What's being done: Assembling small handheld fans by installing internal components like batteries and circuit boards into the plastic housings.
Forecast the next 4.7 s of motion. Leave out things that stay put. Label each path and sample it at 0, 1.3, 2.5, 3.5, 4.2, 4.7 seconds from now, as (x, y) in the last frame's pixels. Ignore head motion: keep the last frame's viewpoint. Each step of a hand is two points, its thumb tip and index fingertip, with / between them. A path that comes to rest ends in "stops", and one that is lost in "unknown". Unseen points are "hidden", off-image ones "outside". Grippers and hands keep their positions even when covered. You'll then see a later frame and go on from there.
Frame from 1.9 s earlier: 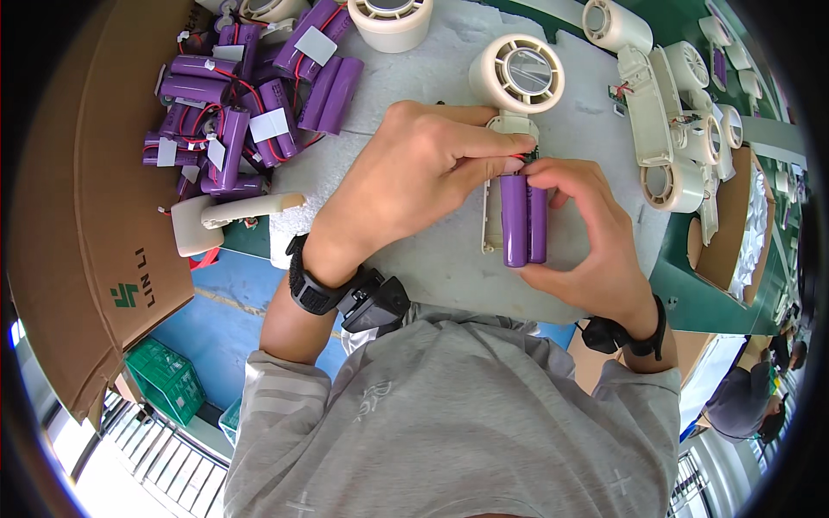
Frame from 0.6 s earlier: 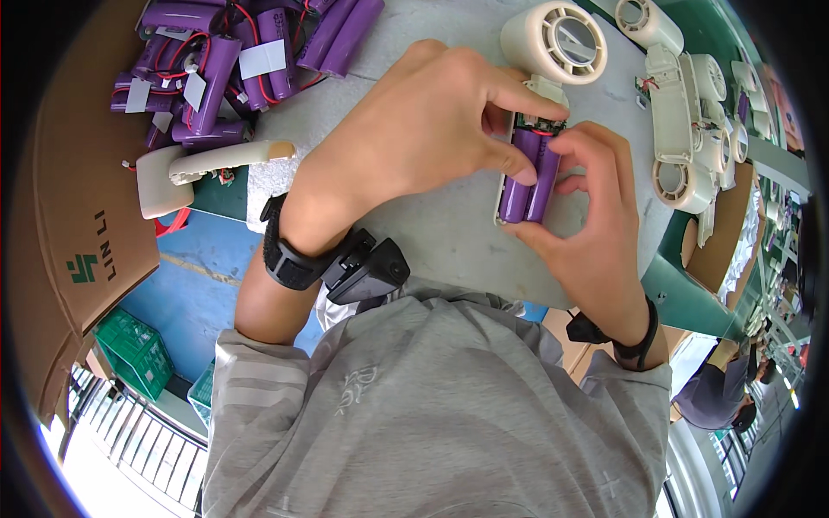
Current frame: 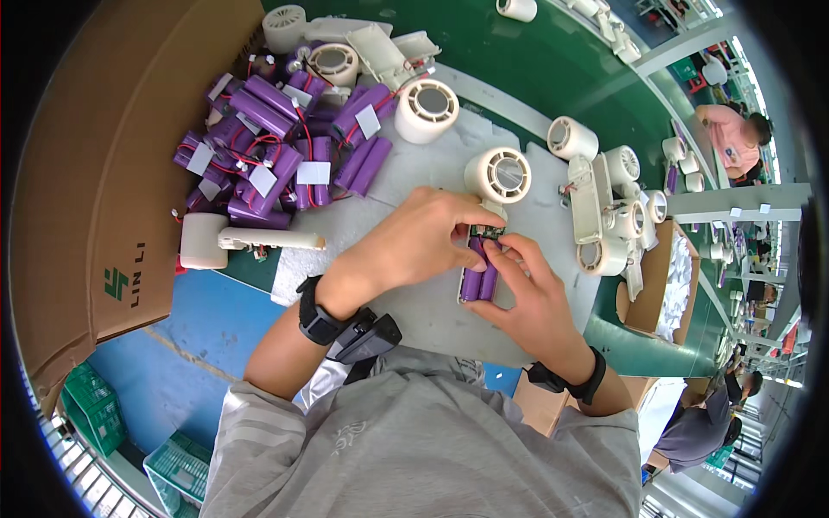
cream fan housing: (490, 214) (629, 169) stops
purple battery pack: (479, 272) (580, 91) stops
cream fan housing: hidden outside (502, 231) stops
purple battery pack: hidden hidden (414, 72) hidden (517, 277) (522, 276)
left hand: (475, 263)/(504, 216) (496, 225)/(501, 205) (487, 250)/(485, 235) (471, 258)/(483, 237) (456, 252)/(477, 251) (460, 256)/(483, 253)
right hand: (476, 302)/(486, 245) outside (484, 44)/(482, 44) (491, 255)/(494, 242) (489, 256)/(494, 253) (491, 265)/(501, 255)

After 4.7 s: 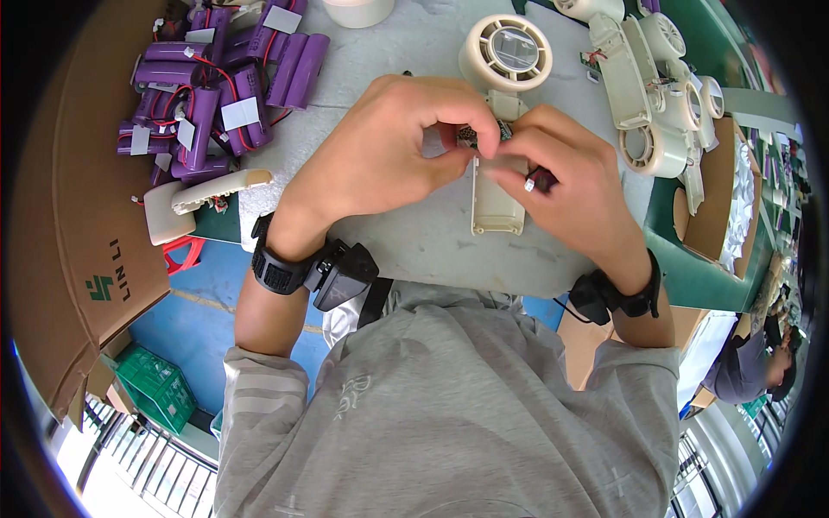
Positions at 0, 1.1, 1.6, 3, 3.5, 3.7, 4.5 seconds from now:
purple battery pack: (544, 179) (560, 162) (556, 167) (546, 160) (543, 173) (546, 174) (548, 157)
small green circuit board: (477, 135) (488, 124) (482, 123) (519, 120) (510, 116) (513, 116) (502, 125)
left hand: (453, 157)/(481, 151) (490, 158)/(499, 142) (468, 154)/(494, 118) (471, 134)/(496, 110) (476, 146)/(501, 95) (476, 146)/(501, 99) (476, 147)/(491, 107)
right hand: (501, 166)/(512, 151) (514, 151)/(519, 140) (511, 159)/(516, 152) (518, 139)/(524, 93) (512, 134)/(519, 108) (518, 131)/(526, 107) (513, 136)/(519, 115)

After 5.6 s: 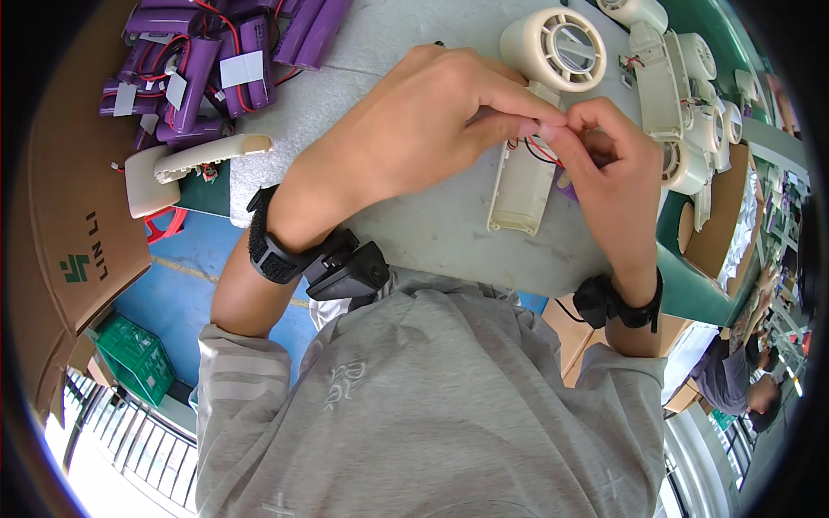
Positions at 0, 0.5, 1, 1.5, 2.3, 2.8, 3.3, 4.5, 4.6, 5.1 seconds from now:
cream fan housing: (538, 117) (540, 113) (536, 119) (533, 117) (536, 115) (521, 93) (521, 98) (524, 93) stops
purple battery pack: (578, 179) (590, 175) (582, 180) (582, 179) (589, 180) (578, 215) (608, 208) (522, 188) (525, 181) (527, 171)
small green circuit board: hidden (540, 122) (534, 132) (529, 131) (534, 127) (522, 102) (525, 112) hidden hidden hidden
left hand: (508, 126)/(553, 113) (516, 143)/(551, 120) (509, 143)/(550, 124) (506, 140)/(544, 120) (512, 140)/(545, 118) (503, 121)/(541, 93) (496, 134)/(537, 99) (513, 119)/(545, 102) stops
right hand: (546, 134)/(566, 130) (599, 187)/(614, 173) (587, 197)/(595, 185) (591, 195)/(597, 184) (762, 229)/(768, 219) (562, 234)/(553, 116) (613, 289)/(558, 133) (513, 231)/(527, 165) (516, 229)/(534, 167) (523, 208)/(545, 166)

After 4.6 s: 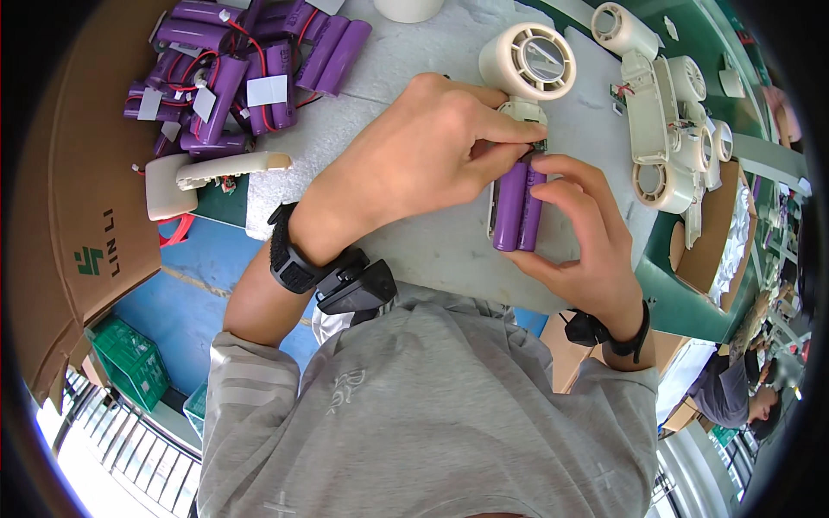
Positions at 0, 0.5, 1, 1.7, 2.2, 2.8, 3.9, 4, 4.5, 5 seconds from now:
cream fan housing: (522, 122) (521, 118) (516, 122) (519, 115) (519, 104) hidden hidden hidden hidden hidden
purple battery pack: (518, 203) (520, 194) (513, 194) (515, 188) (514, 174) outside stops
cream fan housing: hidden hidden hidden hidden hidden hidden hidden outside (536, 130) (550, 137)
left hand: (509, 146)/(536, 131) (508, 142)/(537, 129) (510, 151)/(535, 130) (510, 183)/(536, 133) (518, 168)/(543, 108) (514, 110)/(493, 106) (547, 118)/(534, 114) (534, 74)/(529, 73) (526, 147)/(525, 122) (527, 140)/(535, 123)
right hand: (511, 249)/(527, 191) (518, 229)/(537, 190) (517, 242)/(535, 200) (516, 230)/(535, 142) (523, 201)/(531, 126) outside unknown

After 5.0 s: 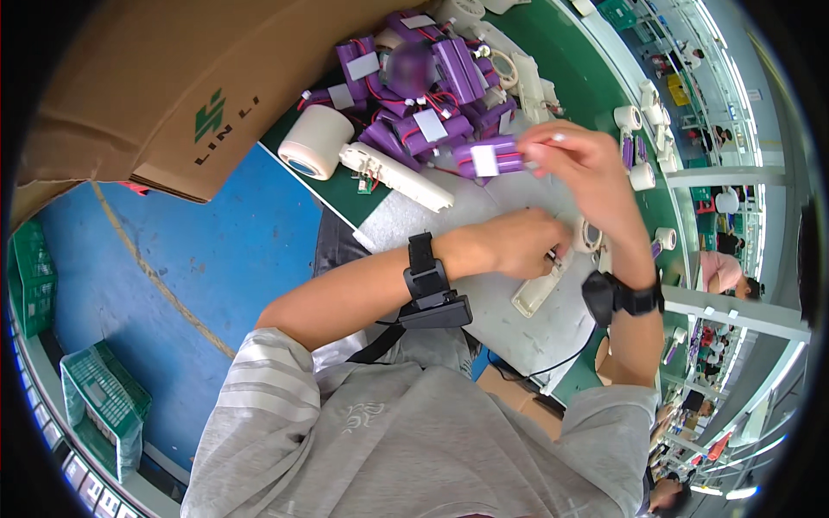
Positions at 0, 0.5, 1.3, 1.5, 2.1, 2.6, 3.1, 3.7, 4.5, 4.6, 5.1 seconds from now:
purple battery pack: (490, 158) (586, 296) (554, 292) (558, 291) (567, 288) (574, 286) (570, 294) (564, 305) (560, 309) (561, 308) (567, 300)
small green circuit board: (553, 256) (543, 252) (530, 258) (538, 257) (531, 257) (537, 267) hidden hidden (541, 261) stops
left hand: (546, 260)/(553, 252) (533, 261)/(551, 253) (525, 265)/(544, 265) (535, 267)/(552, 263) (527, 271)/(541, 263) (542, 289)/(546, 273) (553, 273)/(538, 273) (551, 273)/(537, 274) (529, 277)/(548, 257) stops
right hand: (535, 144)/(523, 142) (575, 263)/(573, 260) (534, 275)/(540, 271) (535, 275)/(545, 270) (554, 281)/(558, 269) (544, 282)/(556, 255) (545, 286)/(558, 274) (548, 283)/(556, 272) (541, 287)/(544, 279) stops

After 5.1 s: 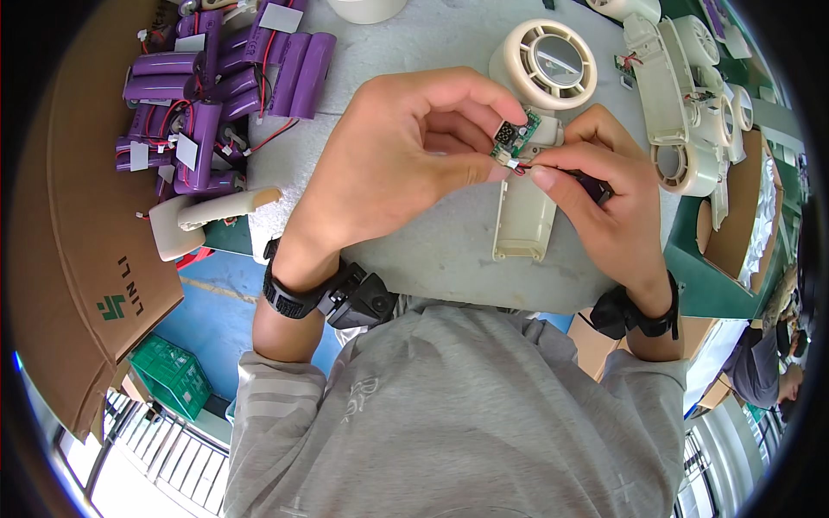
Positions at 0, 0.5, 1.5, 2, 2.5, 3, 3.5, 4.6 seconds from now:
purple battery pack: (592, 189) (594, 196) (572, 202) (573, 197) (572, 210) (580, 204) (583, 194) (588, 197)
small green circuit board: (516, 136) (522, 141) (546, 137) (551, 140) (540, 136) (534, 149) (534, 146) hidden
left hand: (493, 173)/(516, 124) (492, 167)/(533, 123) (486, 152)/(526, 124) (491, 151)/(528, 130) (506, 170)/(529, 119) (513, 171)/(521, 128) (510, 170)/(524, 122) (513, 151)/(552, 132)
right hand: (537, 179)/(536, 163) (537, 172)/(540, 164) (541, 159)/(550, 109) (539, 158)/(547, 115) (542, 154)/(552, 131) (551, 160)/(553, 141) (550, 155)/(554, 135) (555, 147)/(575, 129)

